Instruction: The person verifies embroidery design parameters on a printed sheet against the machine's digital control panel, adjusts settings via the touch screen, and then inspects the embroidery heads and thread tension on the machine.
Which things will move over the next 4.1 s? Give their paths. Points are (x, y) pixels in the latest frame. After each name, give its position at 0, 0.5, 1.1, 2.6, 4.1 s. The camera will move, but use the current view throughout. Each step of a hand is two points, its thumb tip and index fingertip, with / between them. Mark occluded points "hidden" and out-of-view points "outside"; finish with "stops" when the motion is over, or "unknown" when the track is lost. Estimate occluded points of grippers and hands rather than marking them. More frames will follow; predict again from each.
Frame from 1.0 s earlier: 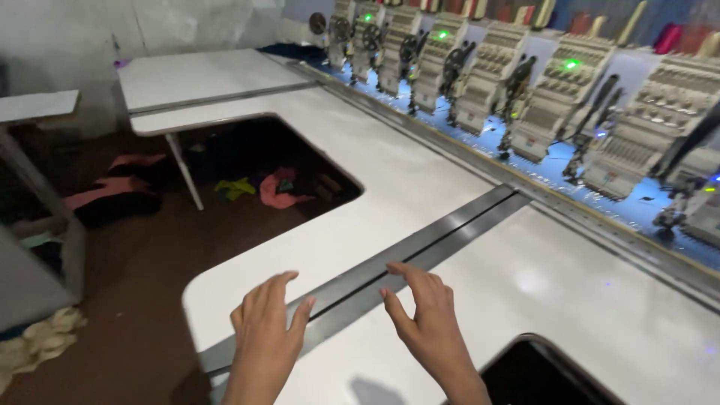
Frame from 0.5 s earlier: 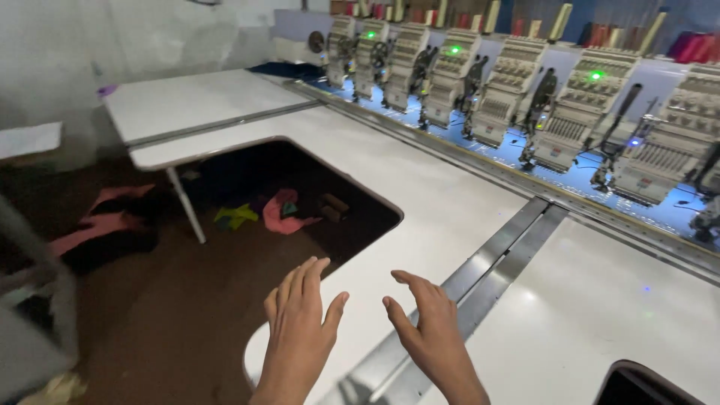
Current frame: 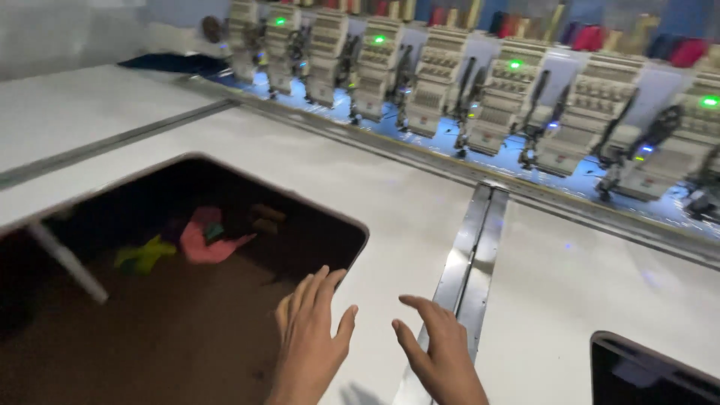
left hand: (352, 309)/(342, 274) (322, 250)/(325, 223) (353, 210)/(350, 181) (505, 178)/(503, 174) (516, 204)/(522, 200)
right hand: (397, 325)/(398, 302) (344, 271)/(357, 259) (363, 215)/(375, 206) (530, 189)/(531, 190) (525, 193)/(518, 195)

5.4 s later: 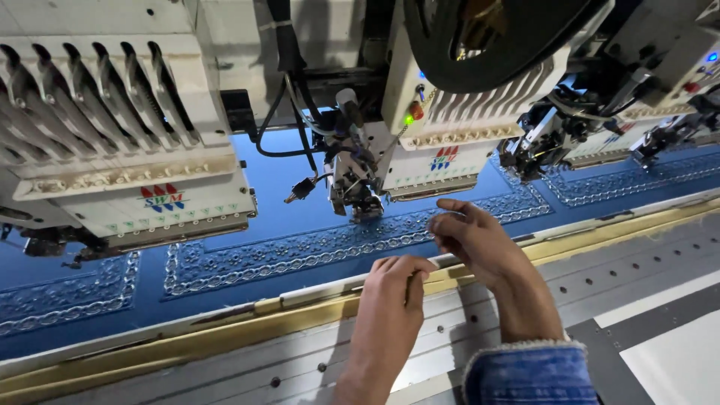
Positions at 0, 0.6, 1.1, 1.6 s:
thin embroidery thread: (432, 247) (438, 256) (452, 261) (460, 258)
left hand: (421, 275)/(436, 270) (409, 267)/(419, 254) (417, 305)/(454, 245) (448, 288)/(455, 296)
right hand: (435, 224)/(437, 205) (474, 251)/(459, 258) (470, 278)/(460, 285) (470, 253)/(467, 260)

